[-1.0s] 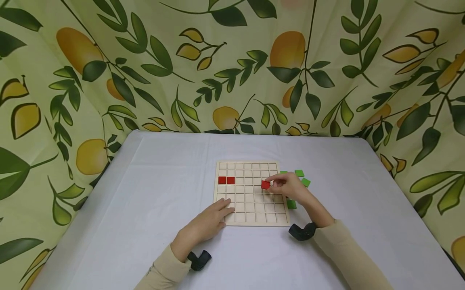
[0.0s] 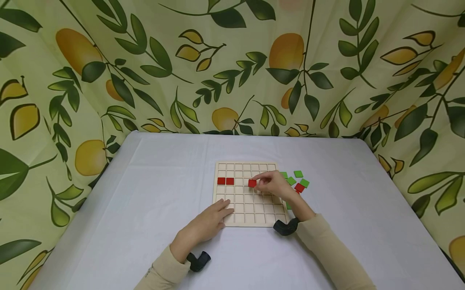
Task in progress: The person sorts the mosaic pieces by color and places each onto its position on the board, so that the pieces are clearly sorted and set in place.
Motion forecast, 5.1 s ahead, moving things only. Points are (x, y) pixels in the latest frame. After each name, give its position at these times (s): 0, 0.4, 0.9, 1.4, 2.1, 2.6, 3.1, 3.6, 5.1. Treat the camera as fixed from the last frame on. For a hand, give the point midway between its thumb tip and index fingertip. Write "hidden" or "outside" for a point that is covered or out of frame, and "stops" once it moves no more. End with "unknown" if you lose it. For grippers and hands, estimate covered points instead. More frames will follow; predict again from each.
red square tile: (252, 184) (249, 183) (245, 181) (242, 180) (241, 179) stops
right hand: (256, 185) (253, 184) (249, 183) (246, 182) (244, 181) (243, 182) (242, 183) (242, 182) (252, 185)

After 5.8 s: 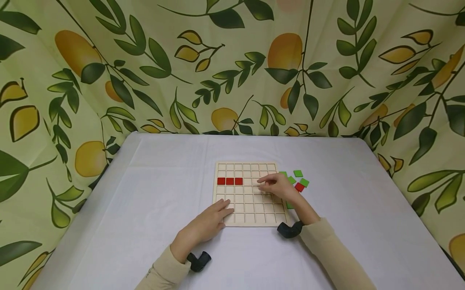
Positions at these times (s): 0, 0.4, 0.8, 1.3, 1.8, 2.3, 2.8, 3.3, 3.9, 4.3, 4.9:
right hand: (261, 186) (266, 187) (271, 187) (277, 186) (283, 187) (289, 187) (294, 190) (296, 194) (300, 196) stops

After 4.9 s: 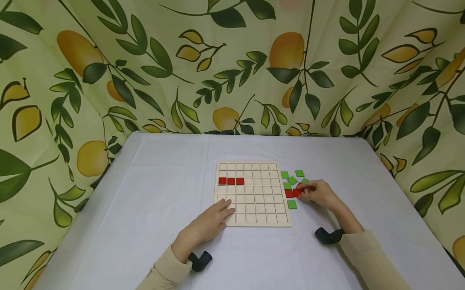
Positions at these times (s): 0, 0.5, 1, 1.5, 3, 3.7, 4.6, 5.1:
red square tile: (297, 193) (295, 191) (291, 189) (288, 187) (276, 183) (268, 181) (259, 180) (256, 180)
right hand: (302, 195) (300, 193) (296, 192) (293, 190) (279, 185) (272, 183) (263, 182) (259, 182)

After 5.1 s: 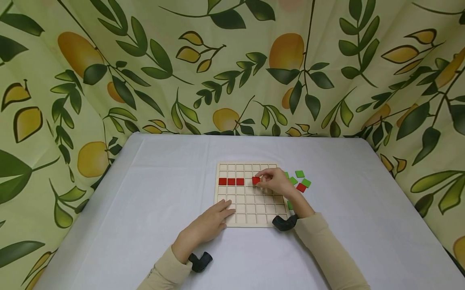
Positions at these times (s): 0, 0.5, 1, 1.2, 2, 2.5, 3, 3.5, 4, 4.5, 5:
right hand: (259, 183) (255, 182) (253, 183) (252, 183) (251, 183) (252, 183) (257, 186) (264, 188) (272, 190) (282, 194) (291, 193)

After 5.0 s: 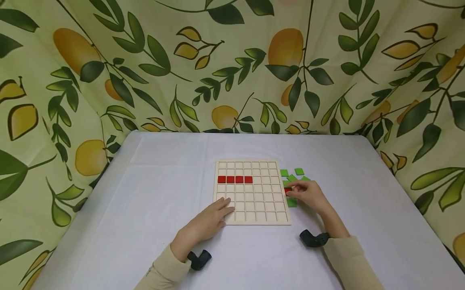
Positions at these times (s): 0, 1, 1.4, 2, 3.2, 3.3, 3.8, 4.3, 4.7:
red square tile: hidden (301, 185) (300, 186) (300, 189) (299, 188) (300, 187) (294, 185) (289, 184) (285, 182)
right hand: (291, 191) (303, 189) (302, 188) (307, 191) (307, 190) (307, 189) (302, 188) (296, 186) (291, 183)

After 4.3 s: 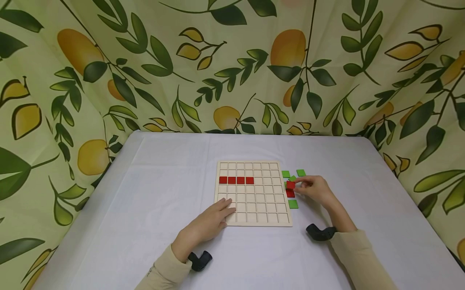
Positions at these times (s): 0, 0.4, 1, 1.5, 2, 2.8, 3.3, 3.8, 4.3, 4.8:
red square tile: (291, 185) (286, 183) (281, 182) (277, 180) (273, 180) (267, 179) (263, 179) (260, 179) stops
right hand: (298, 187) (293, 184) (288, 182) (284, 181) (280, 181) (273, 180) (269, 179) (267, 180) stops

